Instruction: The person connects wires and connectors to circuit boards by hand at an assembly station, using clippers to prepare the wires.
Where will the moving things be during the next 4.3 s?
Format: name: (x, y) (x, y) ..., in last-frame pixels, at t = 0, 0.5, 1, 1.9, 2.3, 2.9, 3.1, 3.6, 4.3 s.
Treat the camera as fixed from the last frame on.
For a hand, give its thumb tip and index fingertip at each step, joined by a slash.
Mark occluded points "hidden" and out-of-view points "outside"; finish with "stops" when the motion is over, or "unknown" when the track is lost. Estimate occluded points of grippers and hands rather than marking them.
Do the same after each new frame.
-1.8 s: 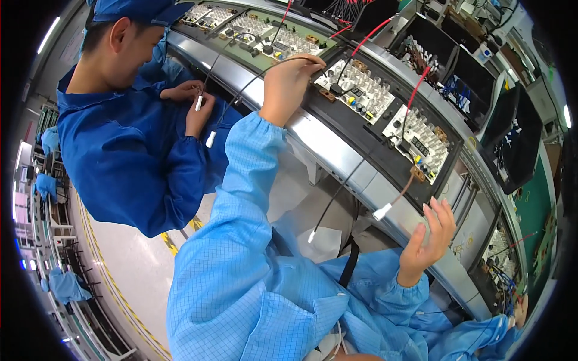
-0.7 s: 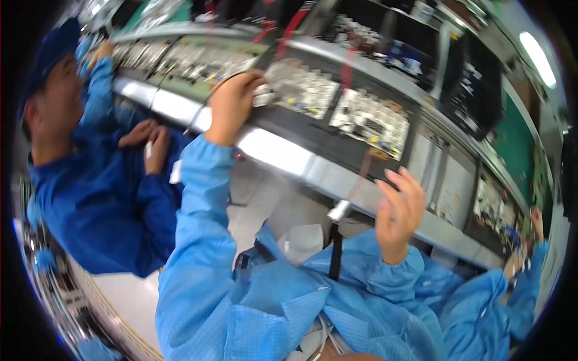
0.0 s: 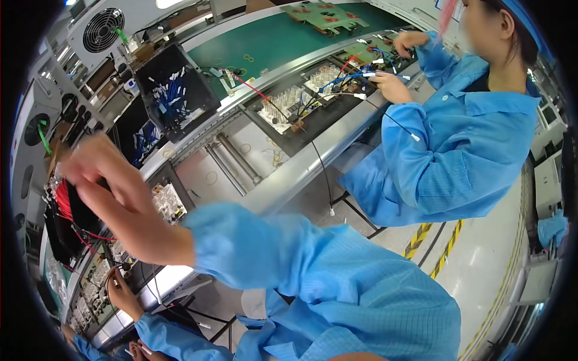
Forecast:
black wire with white connector: (108, 289) (113, 287) (125, 307) stops
left hand: (115, 271)/(115, 269) (124, 263)/(121, 261) (169, 312)/(162, 302) (169, 306)/(161, 293) (171, 311)/(161, 295) (171, 312)/(163, 295) (175, 314)/(167, 298) (172, 310)/(165, 294) (169, 301)/(164, 288)
right hand: (83, 183)/(75, 179) (147, 97)/(146, 90) (196, 99)/(207, 98) (157, 88)/(151, 89) (176, 111)/(180, 109) (167, 130)/(173, 120) (175, 126)/(178, 121) (158, 103)/(162, 100) (161, 117)/(170, 114)

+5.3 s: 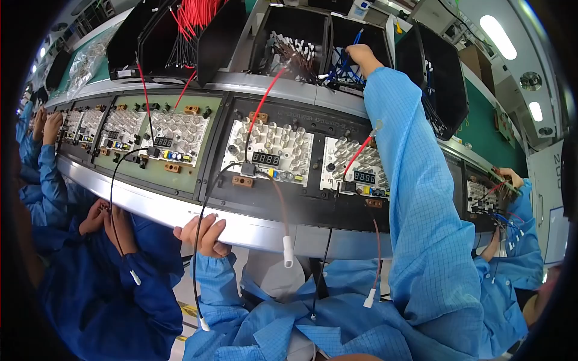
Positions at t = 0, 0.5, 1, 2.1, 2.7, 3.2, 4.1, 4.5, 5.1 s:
blue double wire with ring terminal: (341, 65) (339, 66) (337, 59) outside (466, 80) (405, 360) (361, 352) (187, 344) (220, 191)
blue double wire with ring terminal: (354, 45) (353, 42) (361, 35) outside (495, 82) (455, 324) (446, 344) (456, 318) (488, 254)
left hand: (218, 246)/(222, 221) (217, 247)/(222, 221) (212, 243)/(215, 217) (209, 225)/(216, 208) (201, 234)/(197, 218) (296, 325)/(309, 324) (323, 338)/(326, 335) (262, 323)/(266, 320) (254, 189)/(254, 182)
right hand: (344, 49)/(346, 50) (342, 61)/(347, 59) (350, 47)/(351, 48) outside/(383, 1) (508, 46)/(487, 50) outside/(405, 348) (401, 351)/(409, 351) (440, 316)/(445, 296) (498, 229)/(493, 210)

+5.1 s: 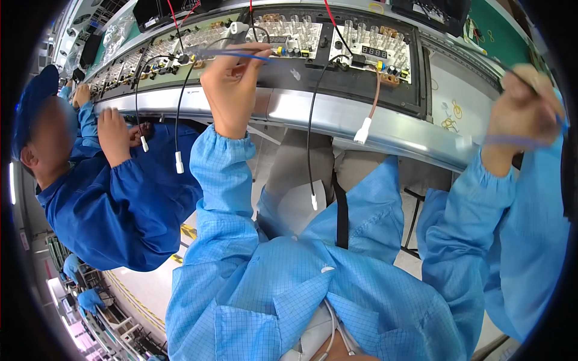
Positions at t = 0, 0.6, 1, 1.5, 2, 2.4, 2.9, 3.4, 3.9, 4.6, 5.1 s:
blue double wire with ring terminal: (230, 54) (223, 58) (225, 48) (235, 36) (247, 24) (255, 20) (260, 12) (241, 22) (238, 24) (231, 26) (226, 35)
blue double wire with ring terminal: (537, 135) (458, 23) (445, 22) (452, 20) (447, 15) (446, 17) (433, 6) outside outside (394, 13) (353, 56)
left hand: (262, 53)/(262, 47) (253, 50)/(249, 45) (255, 49)/(254, 43) (254, 49)/(260, 41) (262, 48)/(266, 42) (262, 49)/(270, 43) (263, 46)/(269, 39) (253, 47)/(252, 42) (251, 47)/(247, 42) (249, 55)/(240, 46) (236, 67)/(234, 56)
right hand: (537, 89)/(525, 69) (449, 21)/(430, 20) (441, 27)/(422, 26) (442, 27)/(422, 27) (439, 27)/(419, 29) (440, 30)/(422, 34) (444, 15)/(421, 23) (401, 7)/(396, 19) (389, 16)/(393, 25) (377, 34)/(381, 34) outside

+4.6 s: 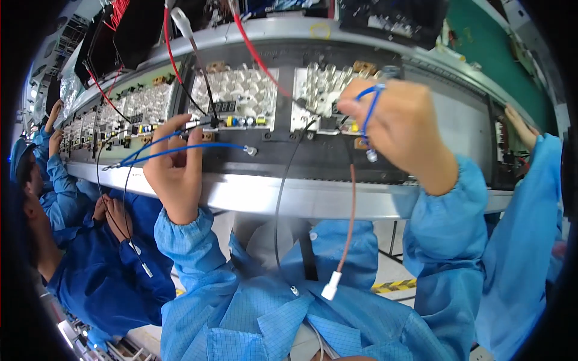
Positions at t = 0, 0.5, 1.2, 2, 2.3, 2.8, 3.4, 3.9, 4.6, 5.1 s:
blue double wire with ring terminal: (158, 147) (156, 164) stops
blue double wire with ring terminal: (370, 106) (298, 212) stops
blue wire with white connector: hidden hidden outside outside outside hidden (124, 341) (119, 253) (154, 193) (164, 194)
blue wire with white connector: hidden hidden outside outside outside outside (154, 228) hidden (512, 34) (508, 32)
left hand: (196, 133)/(186, 122) (186, 151)/(181, 139) (165, 175)/(176, 165) (175, 172)/(194, 166) (175, 174)/(194, 166) (198, 217)/(208, 220) (193, 279)/(169, 277) (167, 174)/(166, 167) (206, 130)/(201, 124) (210, 133)/(207, 126)
right hand: (345, 108)/(351, 105) (417, 1)/outside outside outside outside (418, 222)/(332, 151) (202, 279)/(199, 277) (521, 44)/(508, 35) (492, 50)/(479, 47) (489, 51)/(475, 49)

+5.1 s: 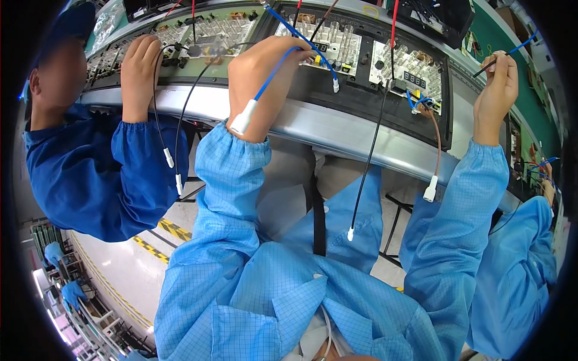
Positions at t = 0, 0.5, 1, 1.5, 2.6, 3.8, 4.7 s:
black wire with white connector: (186, 104) (186, 104) (186, 104) (186, 104) (186, 104) (186, 104) (278, 110)
blue double wire with ring terminal: (296, 32) (296, 32) (296, 32) (296, 32) (296, 32) (296, 32) (378, 53)
blue double wire with ring terminal: (415, 102) (415, 102) (415, 102) (415, 102) (415, 102) (415, 102) (447, 116)
blue wire with white connector: (275, 70) (294, 47) (284, 65) (288, 67) (288, 67) (288, 67) (370, 72)
blue wire with white connector: (517, 49) (509, 64) (474, 55) (461, 52) (448, 49) (430, 36) (457, 62)
black tray with two circuit boards: (366, 63) (366, 63) (366, 63) (366, 63) (366, 63) (363, 69) (395, 76)
left hand: (304, 55)/(304, 49) (315, 51)/(309, 46) (303, 71)/(300, 53) (278, 106)/(287, 102) (281, 110)/(286, 104) (260, 126)/(256, 83) (282, 142)/(273, 84)
right hand: (502, 57)/(493, 55) (476, 66)/(465, 63) (445, 74)/(437, 73) (439, 74)/(437, 76) (436, 71)/(434, 71) (445, 100)/(443, 92) (467, 113)/(467, 106)

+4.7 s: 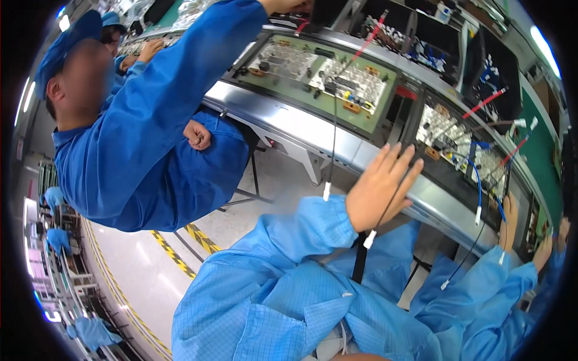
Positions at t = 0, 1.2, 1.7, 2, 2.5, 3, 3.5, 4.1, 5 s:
black wire with white connector: (404, 176) (438, 169) (443, 210) (444, 210) (446, 218) stops
blue double wire with ring terminal: (474, 153) (480, 159) (490, 177) (493, 179) (492, 191) stops
blue double wire with ring terminal: (499, 206) (491, 182) (496, 203) (497, 210) hidden hidden hidden hidden (432, 358)
blue wire with white connector: (477, 176) (451, 128) (455, 140) (426, 122) hidden hidden hidden hidden hidden
blue wire with white connector: (510, 158) (507, 148) (516, 147) (510, 139) hidden hidden hidden hidden hidden
black tray with two circuit boards: (465, 158) (475, 170) (483, 179) (486, 181) (520, 201) stops
brown wire with white connector: hidden hidden hidden hidden hidden (372, 26) (373, 21) outside (211, 170)
brown wire with white connector: hidden hidden hidden hidden hidden (375, 28) (376, 24) (391, 1) (212, 142)
left hand: (408, 204)/(423, 163) (432, 201)/(445, 180) (428, 213)/(440, 186) (414, 220)/(432, 187) (386, 206)/(408, 192) (376, 201)/(394, 194) (373, 203)/(387, 196) (371, 208)/(388, 201) (264, 246)/(267, 182)
right hand: (507, 199)/(508, 192) (486, 246)/(493, 238) (486, 266)/(491, 259) (453, 301)/(452, 297) (430, 21)/(416, 17) (378, 36)/(383, 33) (373, 30)/(383, 28) outside/(392, 3) (263, 240)/(271, 228)

